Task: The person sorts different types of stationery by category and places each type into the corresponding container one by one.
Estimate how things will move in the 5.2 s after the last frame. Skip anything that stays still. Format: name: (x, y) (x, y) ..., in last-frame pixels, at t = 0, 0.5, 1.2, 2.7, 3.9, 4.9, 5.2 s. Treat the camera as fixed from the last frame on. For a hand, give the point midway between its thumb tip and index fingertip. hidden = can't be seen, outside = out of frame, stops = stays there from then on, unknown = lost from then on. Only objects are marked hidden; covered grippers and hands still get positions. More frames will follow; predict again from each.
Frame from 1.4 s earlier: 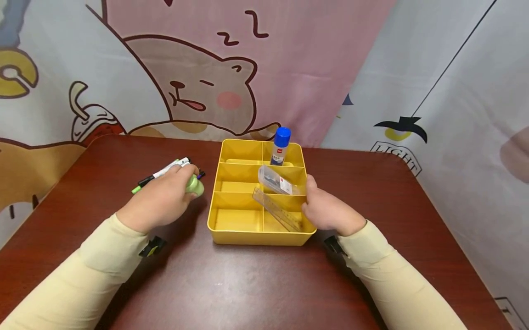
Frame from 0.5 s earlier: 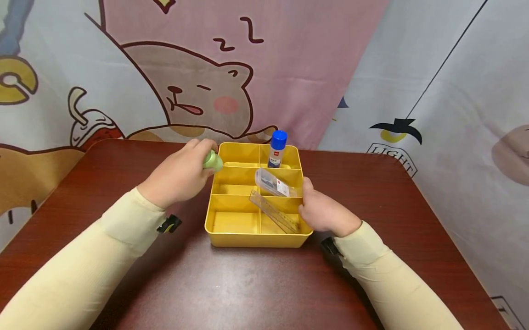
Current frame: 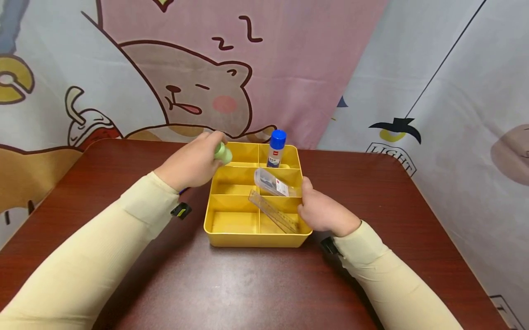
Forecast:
light green glue stick: (222, 153) (232, 150) (238, 153) (242, 158) stops
left hand: (227, 152) (234, 149) (241, 151) (245, 156) (247, 158) stops

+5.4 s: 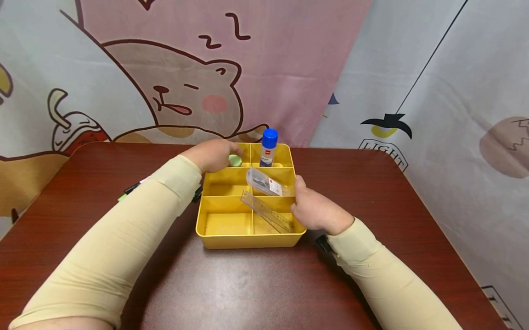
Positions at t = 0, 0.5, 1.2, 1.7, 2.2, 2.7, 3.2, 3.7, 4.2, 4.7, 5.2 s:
thin white pen with green cap: hidden hidden hidden hidden (125, 195) (125, 195) (125, 195) (138, 185) (147, 176) (145, 173) (146, 163)
left hand: (239, 161) (236, 154) (193, 145) (175, 159) (165, 165) (154, 170) (148, 176) (149, 178) (147, 178) (143, 176) (144, 165)

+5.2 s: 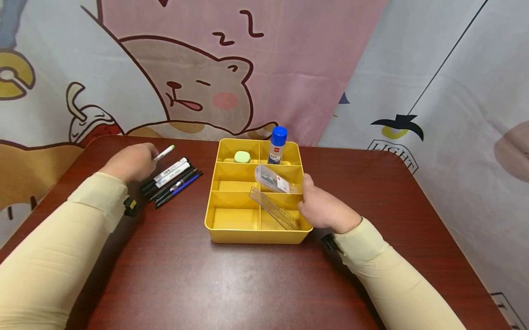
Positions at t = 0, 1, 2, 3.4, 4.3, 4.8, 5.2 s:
thin white pen with green cap: (158, 157) (177, 151) (210, 166) (231, 176) (234, 178) stops
left hand: (156, 160) (175, 153) (208, 169) (226, 177) (230, 179) unknown

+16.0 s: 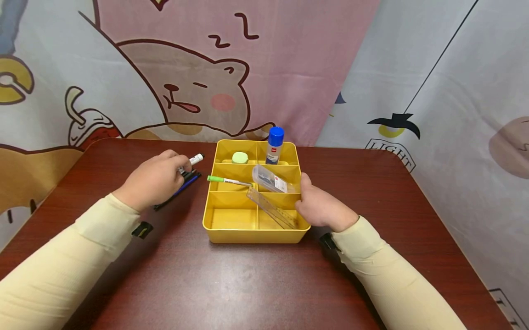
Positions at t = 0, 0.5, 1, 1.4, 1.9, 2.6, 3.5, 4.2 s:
white marker with black cap: (189, 163) (198, 166) (201, 166) (204, 165) (208, 168) (209, 170) (214, 171) (224, 176)
left hand: (185, 173) (192, 176) (195, 177) (198, 178) (203, 178) (204, 179) (212, 176) (224, 179)

